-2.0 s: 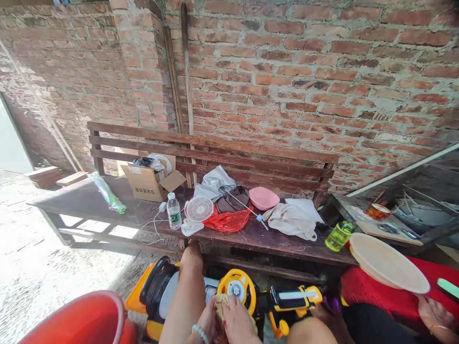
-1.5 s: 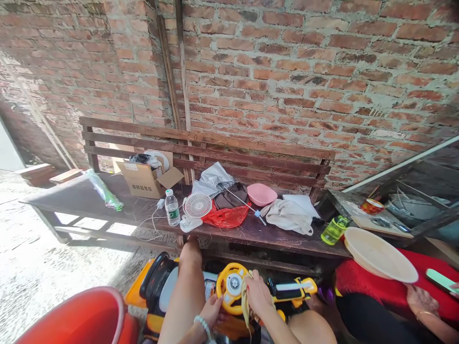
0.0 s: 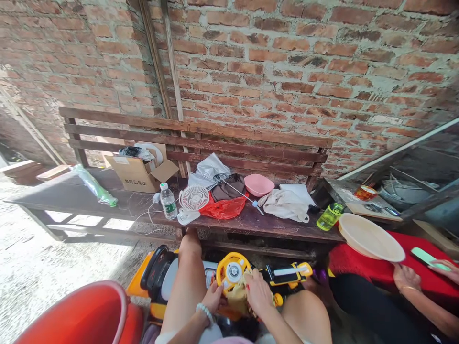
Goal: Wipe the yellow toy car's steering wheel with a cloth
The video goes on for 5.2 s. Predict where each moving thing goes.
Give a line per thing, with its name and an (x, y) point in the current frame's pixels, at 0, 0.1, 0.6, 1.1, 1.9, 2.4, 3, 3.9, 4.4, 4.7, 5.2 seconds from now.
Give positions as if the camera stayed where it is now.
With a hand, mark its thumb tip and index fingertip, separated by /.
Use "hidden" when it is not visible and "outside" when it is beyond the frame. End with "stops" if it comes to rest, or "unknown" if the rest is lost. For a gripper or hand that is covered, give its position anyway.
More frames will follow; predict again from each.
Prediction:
pale yellow cloth with red pattern: (242, 292) (241, 287) (233, 271) (228, 289) (266, 269) (276, 272) (280, 278) (282, 273) (293, 275) (285, 277) (270, 280)
left hand: (228, 277)/(227, 279) (229, 278)/(226, 280) (228, 279)/(226, 281) (231, 298)/(229, 285) (227, 281)/(226, 285) stops
right hand: (249, 285)/(244, 282) (251, 278)/(246, 274) (235, 259)/(231, 257) (230, 292)/(227, 296) (269, 274)/(261, 265) (278, 266)/(275, 267) (276, 266)/(278, 272) (278, 272)/(277, 272) (300, 268)/(301, 269) unknown

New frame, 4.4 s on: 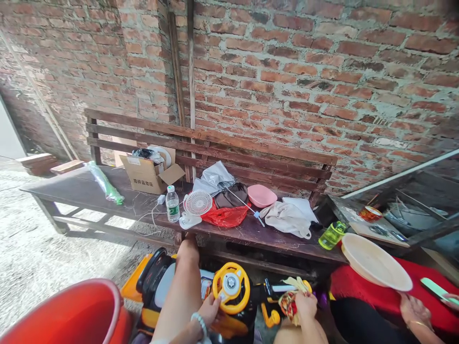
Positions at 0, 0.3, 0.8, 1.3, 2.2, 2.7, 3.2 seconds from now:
pale yellow cloth with red pattern: (293, 294) (284, 295) (268, 296) (269, 303) (269, 317) (280, 312) (288, 276)

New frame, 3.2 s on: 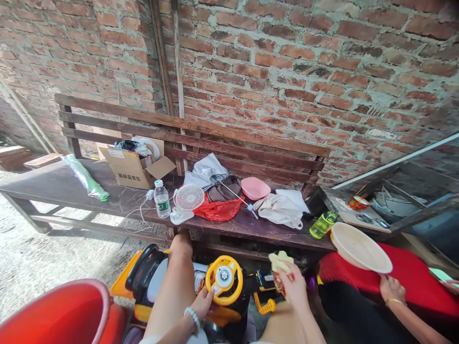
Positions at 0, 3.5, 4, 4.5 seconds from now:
pale yellow cloth with red pattern: (280, 268) (281, 271) (280, 284) (285, 284)
right hand: (278, 272)/(278, 268) (284, 270)/(282, 268) (270, 285)/(272, 280) (284, 285)/(281, 276)

